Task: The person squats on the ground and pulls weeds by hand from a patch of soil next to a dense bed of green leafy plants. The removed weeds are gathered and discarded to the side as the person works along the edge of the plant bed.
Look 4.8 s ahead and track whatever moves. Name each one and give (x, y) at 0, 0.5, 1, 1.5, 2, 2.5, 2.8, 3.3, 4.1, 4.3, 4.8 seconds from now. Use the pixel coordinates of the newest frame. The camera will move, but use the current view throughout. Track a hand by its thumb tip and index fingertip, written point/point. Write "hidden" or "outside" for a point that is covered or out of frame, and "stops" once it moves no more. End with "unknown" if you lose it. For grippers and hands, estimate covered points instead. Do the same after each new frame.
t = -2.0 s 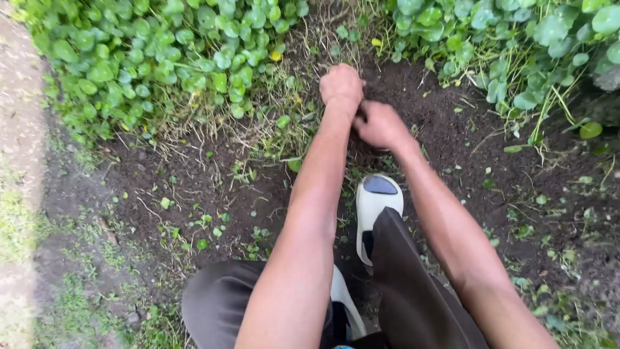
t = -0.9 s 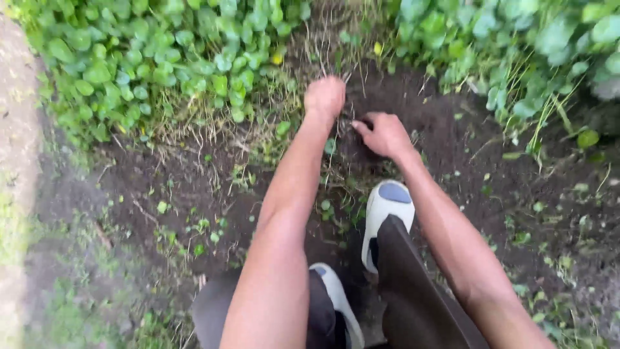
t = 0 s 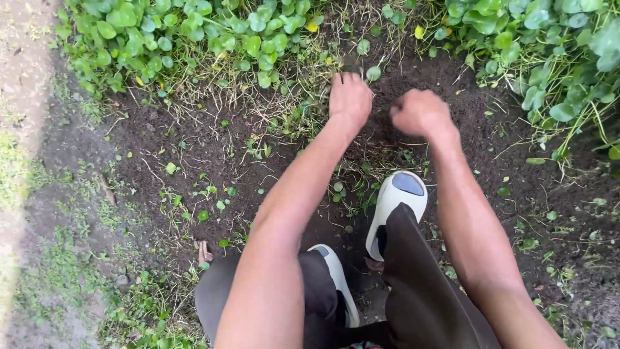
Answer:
tangle of weed stems and roots: (363, 165) (363, 165) (363, 165) (363, 165) (314, 146) (305, 149) (305, 149) (266, 146) (204, 251) stops
left hand: (362, 101)/(356, 91) (292, 127)/(291, 117) (381, 108)/(383, 105) (343, 132)/(345, 124) (301, 136)/(317, 127) (350, 104)/(326, 49) (302, 93)/(302, 94) (246, 175)/(250, 165) (280, 138)/(284, 138) (289, 200)/(287, 205) (310, 135)/(304, 116)
right hand: (395, 111)/(393, 115) (411, 99)/(412, 94) (400, 105)/(398, 92) (408, 103)/(405, 89) (427, 94)/(422, 87) (395, 89)/(392, 83) (377, 94)/(371, 90) (388, 89)/(383, 85) (349, 106)/(345, 80) (312, 139)/(301, 102) (323, 177)/(310, 163)

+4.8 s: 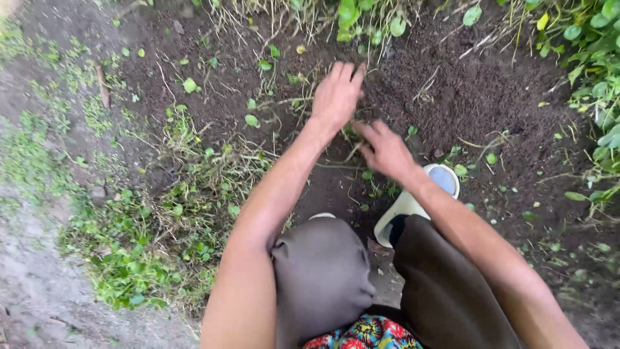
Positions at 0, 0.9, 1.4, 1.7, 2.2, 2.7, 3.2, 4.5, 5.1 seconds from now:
left hand: (359, 96)/(361, 71) (351, 113)/(348, 82) (228, 204)/(225, 205) (296, 61)/(285, 27) (247, 92)/(252, 84) (224, 180)/(201, 155) (302, 41)/outside outside (353, 19)/(345, 8)
right hand: (360, 146)/(353, 127) (359, 123)/(367, 121) (519, 115)/(526, 104) (585, 131)/(593, 113) outside outside (513, 40)/outside outside outside

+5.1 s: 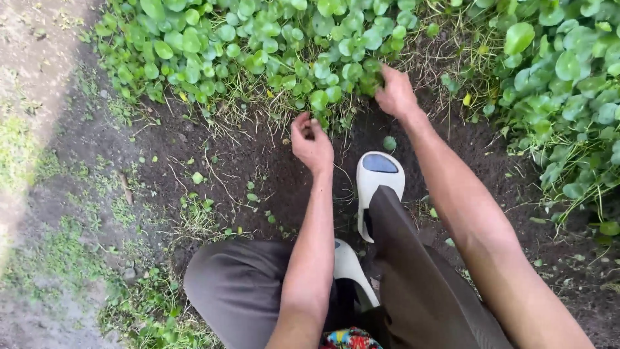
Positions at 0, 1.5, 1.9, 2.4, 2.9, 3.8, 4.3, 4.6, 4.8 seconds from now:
small bunch of leafy weeds: (325, 97) (317, 70) (313, 101) (314, 137) (322, 107) (344, 136) (239, 187) (167, 305) hidden
bunch of round-leaved weeds: (371, 76) (378, 120) (364, 82) (349, 102) (382, 95) (401, 111) (459, 62) (264, 154) (205, 185)
left hand: (315, 121)/(307, 115) (327, 78)/(307, 65) (322, 120)/(323, 118) (325, 143)/(310, 129) (335, 126)/(335, 125) (323, 132)/(350, 122) (235, 188)/(231, 190) (172, 299)/(172, 276) (174, 209)/(188, 183)
right hand: (371, 87)/(367, 76) (364, 116)/(369, 115) (351, 88)/(348, 99) (347, 114)/(349, 105) (366, 100)/(369, 94) (387, 119)/(395, 109) (446, 52)/(458, 49) (281, 181)/(270, 137) (317, 116)/(316, 99)

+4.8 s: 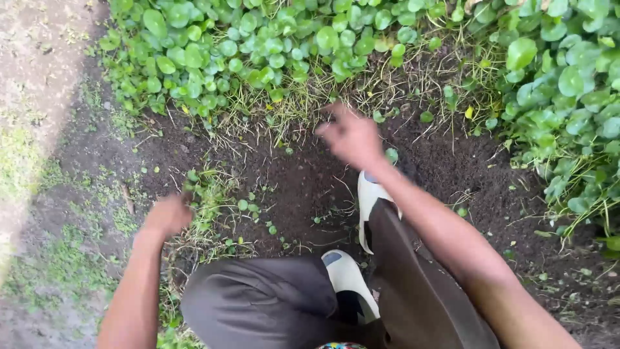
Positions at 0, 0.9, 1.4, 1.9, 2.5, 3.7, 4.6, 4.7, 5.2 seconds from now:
large handful of leafy weeds: hidden (352, 87) (306, 49) (326, 73) (361, 45) (323, 21) (295, 68) (318, 47) (330, 112)
small handful of weed sprigs: hidden hidden (379, 85) (440, 85) (417, 91) (383, 92) (334, 125) (347, 135) (385, 45)
left hand: (179, 219)/(193, 192) (363, 99)/(362, 101) (319, 67)/(296, 57) (333, 102)/(330, 88) (351, 62)/(348, 35) (318, 47)/(304, 24) (308, 87)/(287, 57) (321, 76)/(319, 44) (340, 135)/(343, 129)
right hand: (322, 128)/(321, 110) (382, 77)/(389, 52) (372, 80)/(368, 90) (426, 80)/(454, 49) (405, 83)/(423, 59) (377, 95)/(371, 111) (339, 126)/(327, 129) (346, 141)/(338, 136) (362, 51)/(369, 38)

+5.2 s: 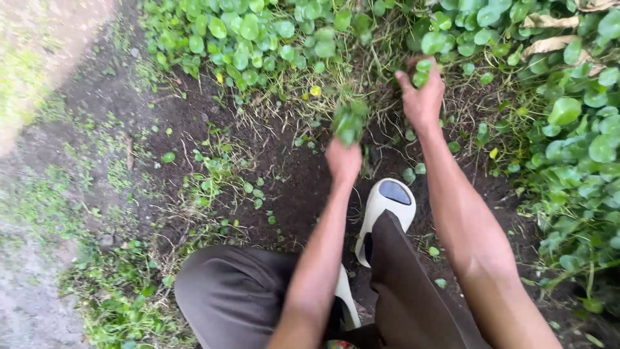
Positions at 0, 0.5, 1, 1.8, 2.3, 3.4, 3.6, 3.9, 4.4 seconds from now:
large handful of leafy weeds: (349, 121) (339, 49) (358, 55) (335, 52) (294, 126) (284, 122) (258, 75) (327, 86) (452, 78)
small handful of weed sprigs: (421, 73) (397, 69) (421, 114) (403, 87) (356, 36) (340, 95) (329, 171) (419, 111) (461, 157)
left hand: (353, 146)/(357, 141) (359, 64)/(345, 51) (371, 62)/(365, 59) (347, 72)/(346, 65) (306, 127)/(292, 119) (309, 119)/(290, 115) (283, 78)/(263, 72) (348, 94)/(330, 86) (439, 100)/(448, 77)
right hand: (398, 72)/(408, 62) (403, 68)/(393, 68) (414, 109)/(406, 121) (390, 82)/(392, 93) (367, 42)/(358, 35) (347, 98)/(346, 100) (336, 188)/(339, 186) (392, 126)/(415, 110) (449, 148)/(441, 156)

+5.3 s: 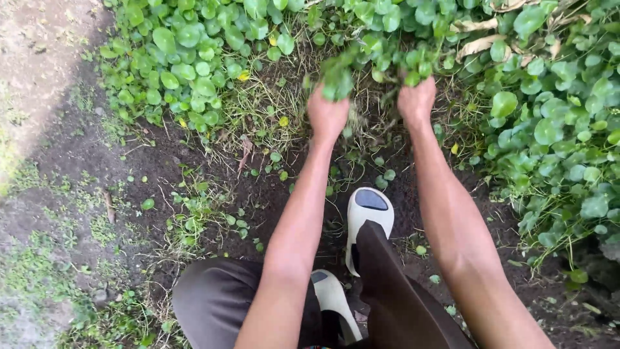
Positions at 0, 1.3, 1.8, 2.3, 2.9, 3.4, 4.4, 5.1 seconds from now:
large handful of leafy weeds: (336, 78) (335, 40) (340, 29) (330, 105) (361, 106) (388, 95) (420, 107) (355, 103)
small handful of weed sprigs: (417, 68) (401, 78) (407, 96) (384, 77) (431, 71) (456, 134) (423, 155) hidden
left hand: (347, 75)/(348, 80) (349, 62)/(336, 40) (349, 55)/(349, 43) (348, 122)/(334, 110) (375, 132)/(367, 123) (385, 115)/(377, 73) (396, 105)/(420, 94) (367, 116)/(372, 103)
right hand: (412, 76)/(406, 77) (392, 89)/(392, 83) (401, 108)/(395, 95) (377, 79)/(377, 81) (406, 79)/(423, 72) (441, 129)/(447, 137) (413, 146)/(413, 152) (402, 133)/(425, 99)

